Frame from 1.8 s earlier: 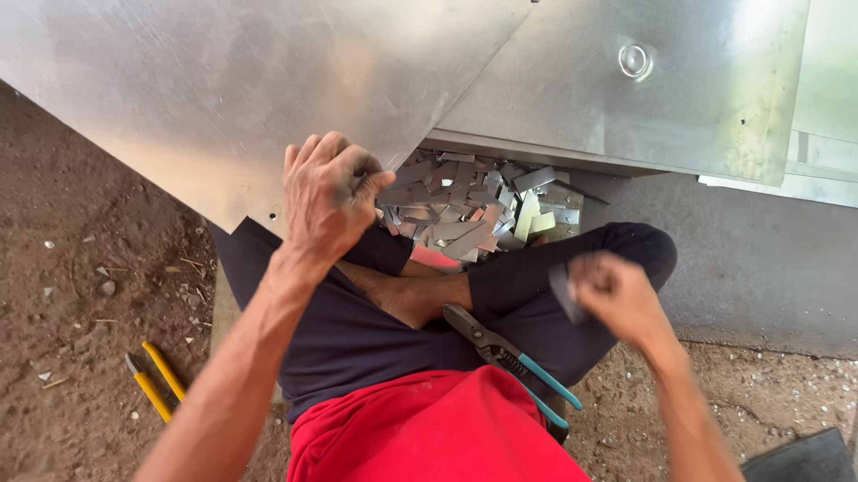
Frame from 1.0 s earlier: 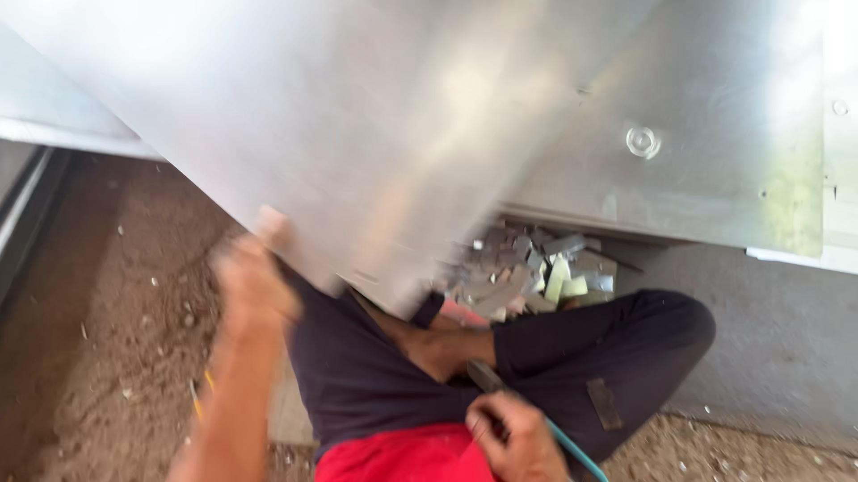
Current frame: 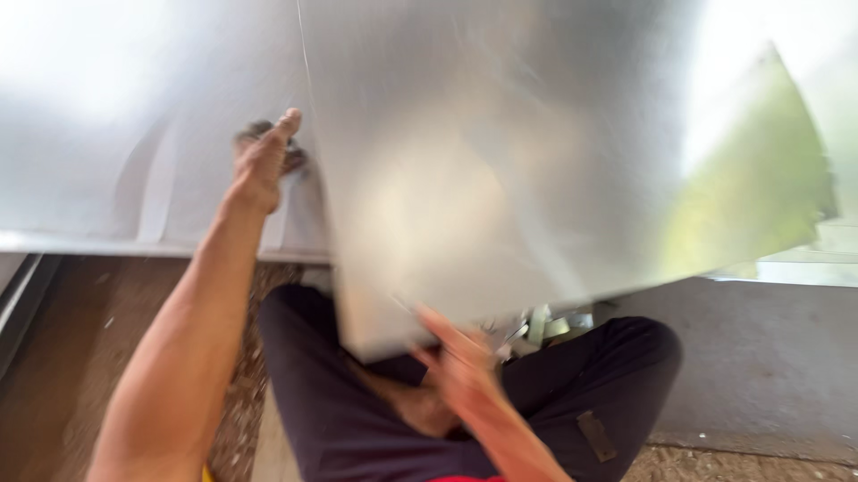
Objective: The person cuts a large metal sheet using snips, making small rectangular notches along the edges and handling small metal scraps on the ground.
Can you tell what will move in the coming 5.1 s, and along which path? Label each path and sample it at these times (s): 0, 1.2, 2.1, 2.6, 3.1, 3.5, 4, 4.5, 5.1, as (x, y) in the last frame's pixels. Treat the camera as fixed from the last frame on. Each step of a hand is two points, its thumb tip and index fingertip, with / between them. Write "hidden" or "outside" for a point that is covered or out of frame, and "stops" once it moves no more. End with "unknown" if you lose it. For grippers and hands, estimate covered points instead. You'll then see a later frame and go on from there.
large metal sheet: (536, 147) (508, 216) (532, 246) (530, 258) (542, 260) (538, 265) (479, 257) (431, 242) (433, 241)
small dark notched marking gauge: (595, 435) (595, 435) (693, 430) (669, 429) (705, 447) (593, 408) (634, 439) (587, 331) hidden
left hand: (299, 109)/(285, 119) (380, 294)/(380, 298) (557, 348)/(627, 332) (568, 359)/(628, 334) (558, 355)/(636, 344) (565, 366)/(640, 343) (465, 355)/(538, 330) (475, 337)/(533, 309) (493, 382)/(541, 306)
right hand: (432, 313)/(422, 314) (727, 414)/(724, 410) (671, 427)/(679, 419) (630, 405)/(633, 405) (730, 461)/(700, 427) (596, 402)/(603, 401) (638, 445)/(634, 436) (587, 331)/(594, 312) (572, 394)/(563, 389)

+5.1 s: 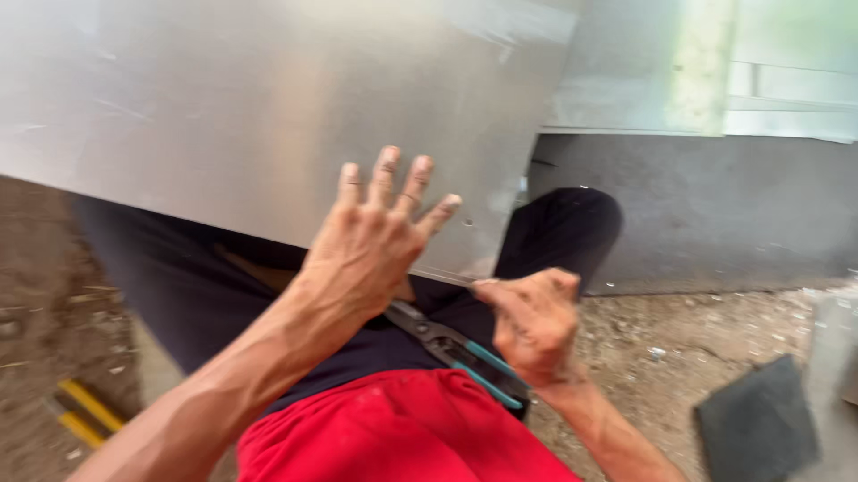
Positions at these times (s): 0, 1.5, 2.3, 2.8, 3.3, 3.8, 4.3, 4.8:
large metal sheet: (282, 114) (171, 220) (191, 232) (388, 100) (493, 102) (487, 77) (494, 43) (497, 40)
teal-handled tin snips: (449, 348) (512, 310) (456, 306) (545, 275) (493, 297) (490, 297) (501, 273) (501, 265)
left hand: (403, 287)/(450, 184) (295, 321)/(300, 302) (258, 325)/(276, 312) (445, 226)/(446, 222) (509, 211)/(509, 205) (495, 216)/(492, 211) (496, 223)/(492, 221) (496, 228)/(493, 226)
right hand: (493, 286)/(482, 283) (534, 374)/(511, 340) (493, 350)/(482, 341) (545, 340)/(536, 315) (494, 358)/(476, 295) (482, 334)/(469, 318) (496, 308)/(482, 291) (499, 296)/(491, 290)

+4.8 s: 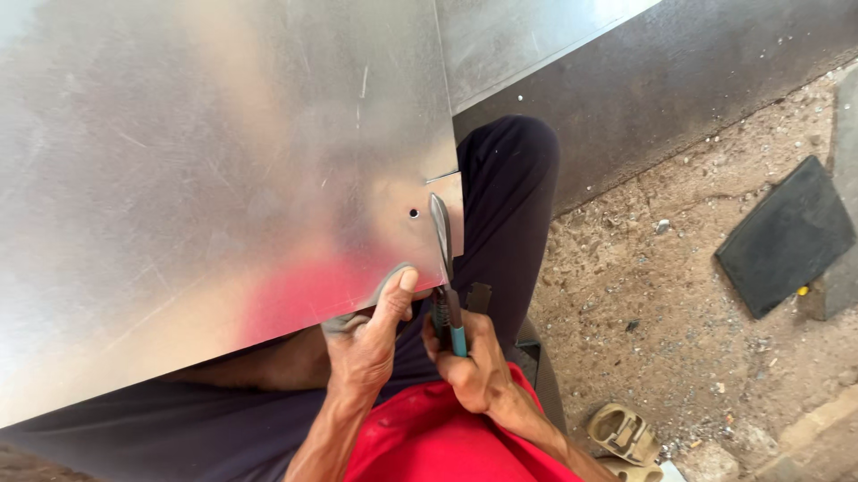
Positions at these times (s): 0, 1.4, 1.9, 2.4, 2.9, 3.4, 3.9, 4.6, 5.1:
large metal sheet: (221, 167) (48, 228) (48, 228) (48, 228) (102, 204) (271, 144) (263, 139) outside outside
teal-handled tin snips: (446, 284) (498, 317) (463, 426) (460, 430) (586, 327) (442, 296) (458, 285) (481, 362) (342, 407)
left hand: (406, 283)/(405, 276) (443, 318)/(460, 304) (427, 381)/(458, 402) (416, 376)/(461, 384) (338, 250)/(347, 226) (444, 218)/(445, 210) (442, 225)/(443, 214) (155, 414)/(176, 423) outside/(145, 442)
right hand: (442, 352)/(435, 342) (499, 392)/(508, 384) (482, 418)/(476, 405) (508, 472)/(468, 407) (517, 374)/(511, 354) (414, 390)/(394, 330) (428, 375)/(411, 352) (515, 412)/(505, 385) (401, 480)/(358, 398)

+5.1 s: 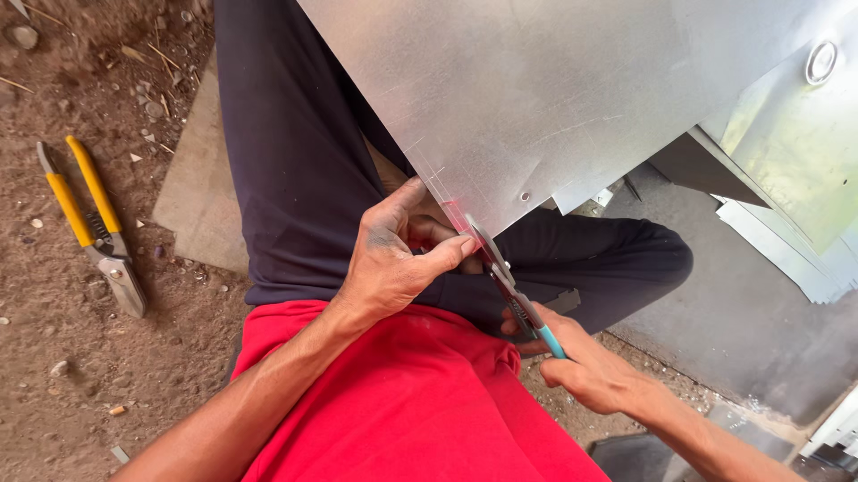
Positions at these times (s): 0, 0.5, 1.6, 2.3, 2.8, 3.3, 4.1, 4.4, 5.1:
large metal sheet: (523, 87) (516, 75) (500, 70) (578, 58) (651, 128) (627, 117) (642, 118) (650, 127) (649, 121)
teal-handled tin snips: (515, 292) (518, 291) (514, 308) (554, 320) (582, 323) (577, 321) (585, 322) (610, 295) (618, 322)
left hand: (472, 242)/(462, 178) (473, 254)/(456, 174) (445, 247)/(452, 234) (595, 224)/(588, 220) (655, 260)/(651, 255) (619, 233)/(613, 228) (648, 251)/(639, 250) (666, 254)/(655, 248) (654, 247)/(639, 243)
right hand: (547, 371)/(505, 297) (546, 356)/(529, 335) (516, 371)/(512, 364) (528, 376)/(507, 331) (549, 379)/(539, 328) (553, 381)/(539, 339) (555, 391)/(544, 332) (564, 339)/(558, 297) (619, 394)/(600, 360)

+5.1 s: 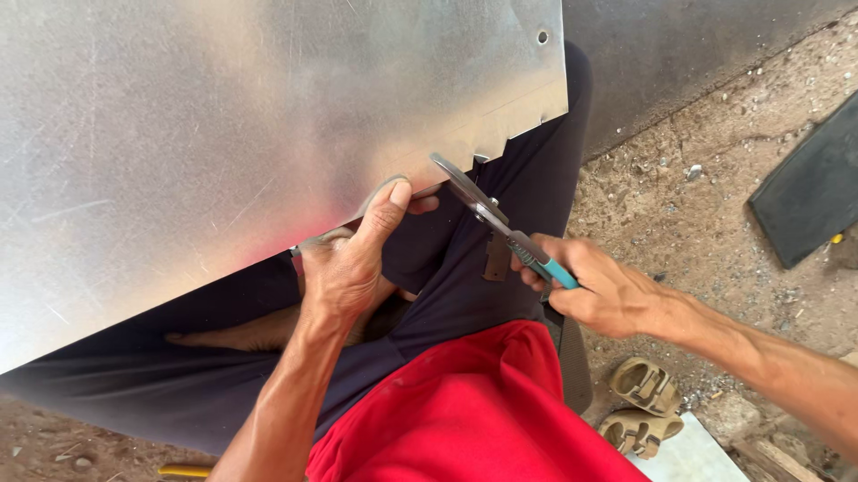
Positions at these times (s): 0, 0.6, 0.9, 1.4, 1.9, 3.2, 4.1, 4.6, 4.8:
large metal sheet: (241, 134) (247, 132) (232, 137) (237, 116) (260, 85) (103, 159) (162, 183) (157, 164) (185, 142)
teal-handled tin snips: (507, 228) (440, 255) (472, 230) (477, 308) (449, 300) (482, 290) (413, 255) (403, 247) (413, 212)
left hand: (402, 194)/(408, 184) (415, 195)/(410, 177) (415, 189)/(416, 182) (453, 176)/(432, 167) (458, 112)/(443, 116) (160, 250)/(195, 232) (210, 273)/(231, 258) (345, 161)/(349, 152) (379, 152)/(381, 141)
right hand: (560, 299)/(530, 273) (422, 357)/(404, 298) (494, 311)/(492, 285) (503, 373)/(504, 367) (489, 364)/(493, 360) (488, 350)/(477, 339) (469, 307)/(460, 295) (389, 347)/(365, 301) (390, 317)/(378, 289)

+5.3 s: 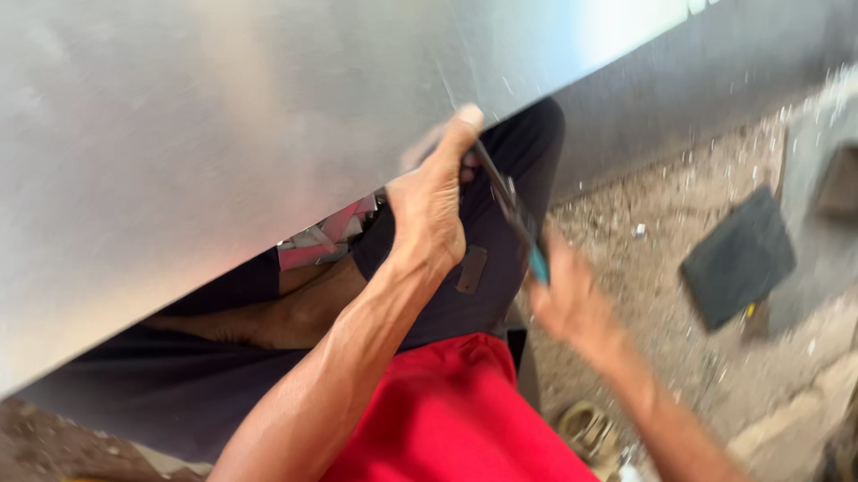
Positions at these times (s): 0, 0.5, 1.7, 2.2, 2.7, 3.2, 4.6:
large metal sheet: (255, 127) (306, 97) (232, 37) stops
teal-handled tin snips: (512, 214) (475, 287) (475, 297) (354, 100) (395, 140) (429, 134) (437, 118)
thin dark metal file: hidden hidden hidden (471, 93) (595, 124) (474, 121) (473, 12)
left hand: (474, 124)/(471, 125) (415, 211)/(437, 188) (481, 310)/(479, 287) (346, 79)/(296, 43) (409, 127)/(374, 112) (439, 139)/(393, 106) (449, 126)/(393, 110)
right hand: (538, 274)/(550, 230) (502, 341)/(497, 335) (495, 98)/(487, 85) (508, 117)/(499, 98) (609, 176)/(604, 134) (512, 211)/(515, 164) (511, 134)/(509, 86)

